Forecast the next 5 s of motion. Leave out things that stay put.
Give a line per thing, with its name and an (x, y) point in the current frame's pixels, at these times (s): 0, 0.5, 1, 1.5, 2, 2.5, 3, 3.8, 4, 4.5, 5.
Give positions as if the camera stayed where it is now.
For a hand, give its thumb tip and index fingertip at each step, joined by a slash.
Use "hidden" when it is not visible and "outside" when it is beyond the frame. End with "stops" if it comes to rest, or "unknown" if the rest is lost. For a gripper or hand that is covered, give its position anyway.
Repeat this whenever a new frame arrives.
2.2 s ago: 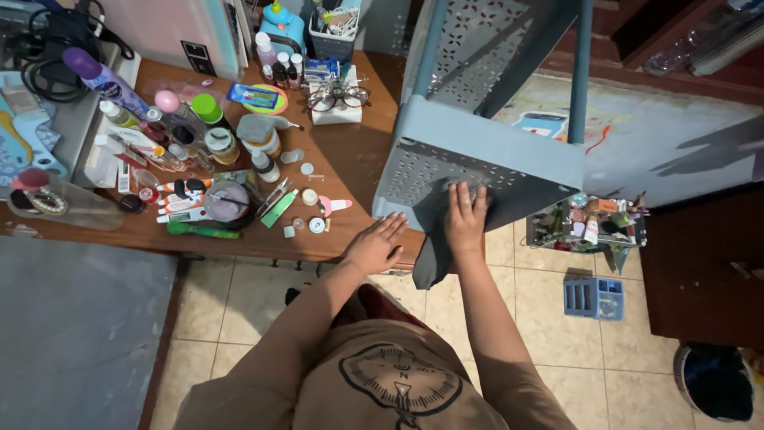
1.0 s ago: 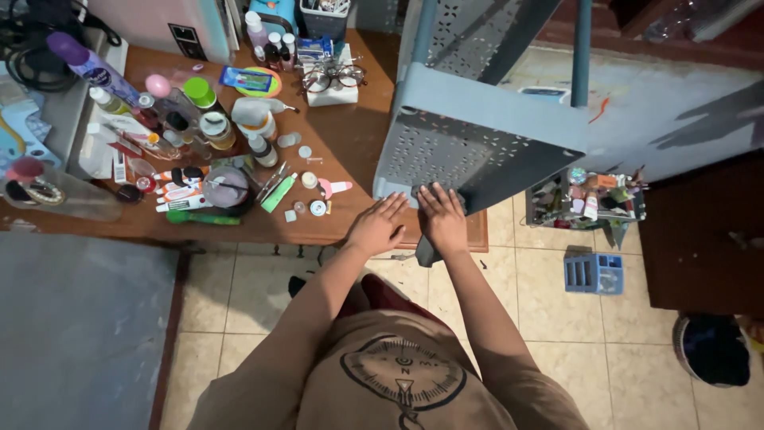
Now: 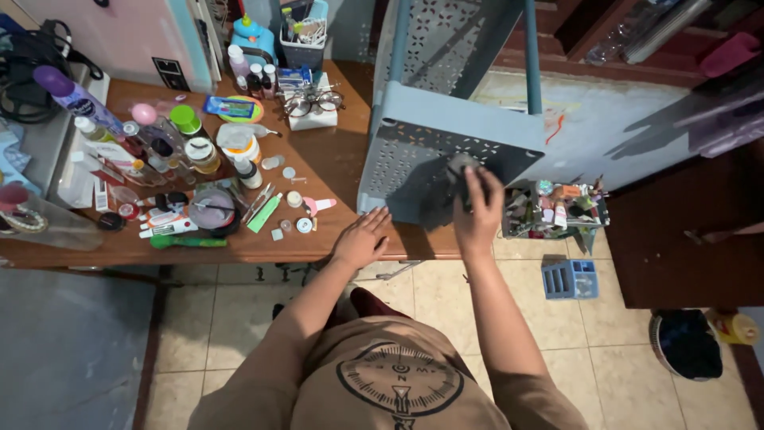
blue-gray two-tier plastic rack: (454, 105) (460, 102) (457, 112) (456, 112) (453, 108) (456, 105) (435, 102) (446, 94) (451, 87) stops
dark gray cloth: (446, 191) (464, 178) (438, 183) (419, 206) (412, 214) (411, 215) (397, 216) (401, 215) (411, 183) (416, 137) (387, 194)
left hand: (388, 239)/(389, 214) (388, 236)/(389, 211) (388, 238)/(390, 213) (388, 239)/(390, 215) (388, 239)/(389, 215) (388, 237)/(388, 227) (371, 207)/(360, 210) (368, 227)/(380, 204) (374, 229)/(386, 211) (362, 167)/(353, 169) (360, 169)/(353, 170)
right hand: (465, 197)/(467, 170) (483, 158)/(486, 144) (456, 180)/(464, 165) (439, 198)/(448, 192) (432, 210)/(437, 208) (408, 221)/(431, 202) (399, 217)/(402, 212) (408, 228)/(404, 205) (420, 199)/(407, 181) (417, 139)/(407, 121) (395, 198)/(384, 187)

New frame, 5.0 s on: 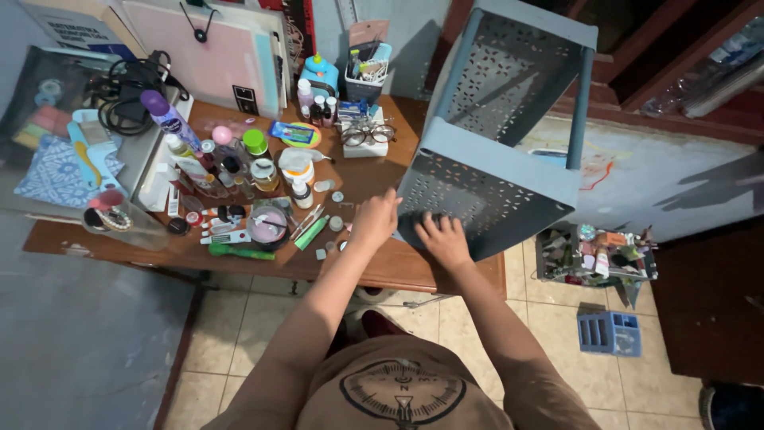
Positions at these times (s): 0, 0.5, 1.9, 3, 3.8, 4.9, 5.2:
dark gray cloth: (420, 227) (434, 235) (434, 175) (422, 231) (519, 191) (447, 235) (468, 200)
right hand: (428, 232)/(418, 220) (448, 245)/(437, 232) (432, 177)/(427, 164) (426, 242)/(420, 227) (504, 194)/(496, 173) (455, 248)/(442, 229) (475, 215)/(464, 193)

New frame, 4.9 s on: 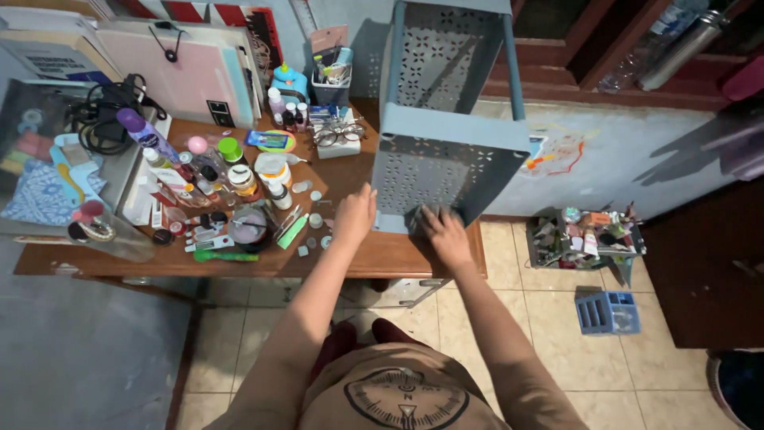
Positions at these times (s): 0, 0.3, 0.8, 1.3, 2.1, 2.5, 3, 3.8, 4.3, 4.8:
blue-gray two-tier plastic rack: (449, 117) (444, 119) (445, 119) (459, 122) (467, 132) (483, 117) (461, 126) (437, 143) (431, 147) (445, 156)
dark gray cloth: (425, 220) (435, 179) (433, 206) (499, 200) (461, 266) (460, 269) (445, 271) (430, 273) stops
left hand: (375, 193)/(369, 194) (373, 194)/(366, 194) (408, 184)/(404, 151) (527, 125)/(510, 97) (505, 160)/(477, 155) (456, 197)/(450, 179) (403, 228)/(407, 210) (358, 240)/(361, 224) stops
right hand: (433, 231)/(420, 214) (444, 193)/(430, 173) (438, 217)/(425, 201) (511, 190)/(553, 166) (474, 225)/(485, 193) (471, 239)/(485, 205) (445, 249)/(448, 216) (429, 245)/(428, 225) (433, 249)/(425, 231) (439, 233)/(446, 215)

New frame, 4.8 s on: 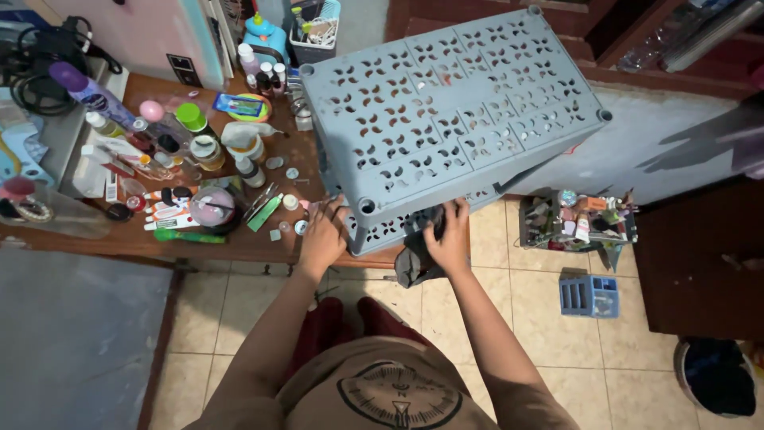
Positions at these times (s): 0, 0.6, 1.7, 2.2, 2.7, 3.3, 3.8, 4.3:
blue-gray two-tier plastic rack: (442, 134) (441, 140) (439, 131) (441, 126) (448, 126) (455, 128) (455, 124) (458, 121)
dark gray cloth: (420, 258) (432, 258) (411, 254) (407, 248) (405, 242) (391, 240) (361, 243) (368, 247)
left hand: (344, 226)/(348, 209) (346, 218)/(346, 195) (364, 232)/(365, 222) (344, 216)/(357, 220) (333, 200)/(343, 201) (340, 229)/(333, 214) (338, 226)/(335, 209) (343, 227)/(337, 209)
right hand: (429, 220)/(438, 201) (478, 212)/(482, 192) (407, 210)/(420, 190) (411, 218)/(414, 201) (427, 200)/(426, 202) (343, 224)/(344, 209) (334, 169)/(334, 153) (348, 193)/(343, 175)

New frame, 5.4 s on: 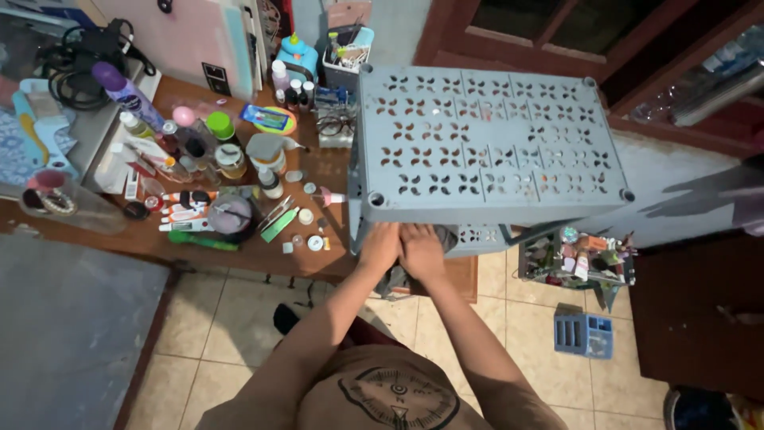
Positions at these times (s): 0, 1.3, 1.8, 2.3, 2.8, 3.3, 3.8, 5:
blue-gray two-tier plastic rack: (477, 158) (466, 148) (469, 151) (461, 151) (454, 151) (463, 153) (462, 149) (468, 156)
dark gray cloth: (412, 263) (427, 243) (416, 240) (434, 259) (436, 266) (403, 254) (437, 268) (396, 251)
left hand: (395, 235)/(396, 220) (399, 217)/(382, 195) (398, 219)/(387, 193) (392, 255)/(394, 208) (387, 255)/(391, 209) (369, 246)/(370, 214) (369, 249)/(371, 215) (367, 248)/(368, 221)
right hand: (397, 239)/(399, 223) (479, 206)/(483, 210) (401, 234)/(408, 217) (438, 256)/(452, 232) (448, 248)/(459, 238) (390, 266)/(388, 247) (455, 261)/(458, 247) (402, 191)/(406, 181)

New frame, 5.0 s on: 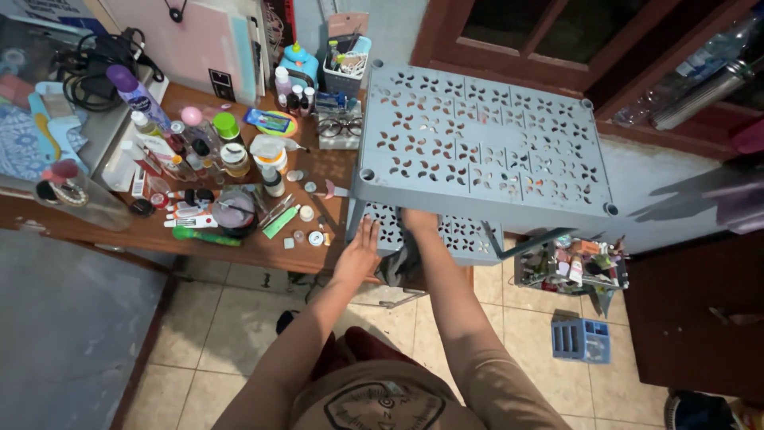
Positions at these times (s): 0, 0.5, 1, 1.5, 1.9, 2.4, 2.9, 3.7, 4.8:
blue-gray two-tier plastic rack: (472, 161) (470, 150) (469, 148) (468, 150) (472, 154) (489, 150) (451, 134) (495, 154) (472, 134)
dark gray cloth: (400, 256) (428, 249) (429, 248) (452, 255) (511, 253) (504, 260) (477, 265) (497, 274) (474, 255)
left hand: (372, 251)/(373, 225) (369, 242)/(373, 215) (376, 245)/(379, 213) (378, 251)/(372, 234) (369, 229)/(358, 222) (380, 197)/(376, 180) (419, 149)/(428, 131) (450, 178)/(476, 165) (422, 183)/(442, 155)
right hand: (406, 196)/(410, 187) (469, 211)/(478, 204) (431, 241)/(429, 221) (490, 233)/(518, 235) (546, 211)/(580, 210) (546, 226)/(557, 227) (488, 224)/(498, 221) (526, 230)/(566, 222) (498, 216)/(514, 212)

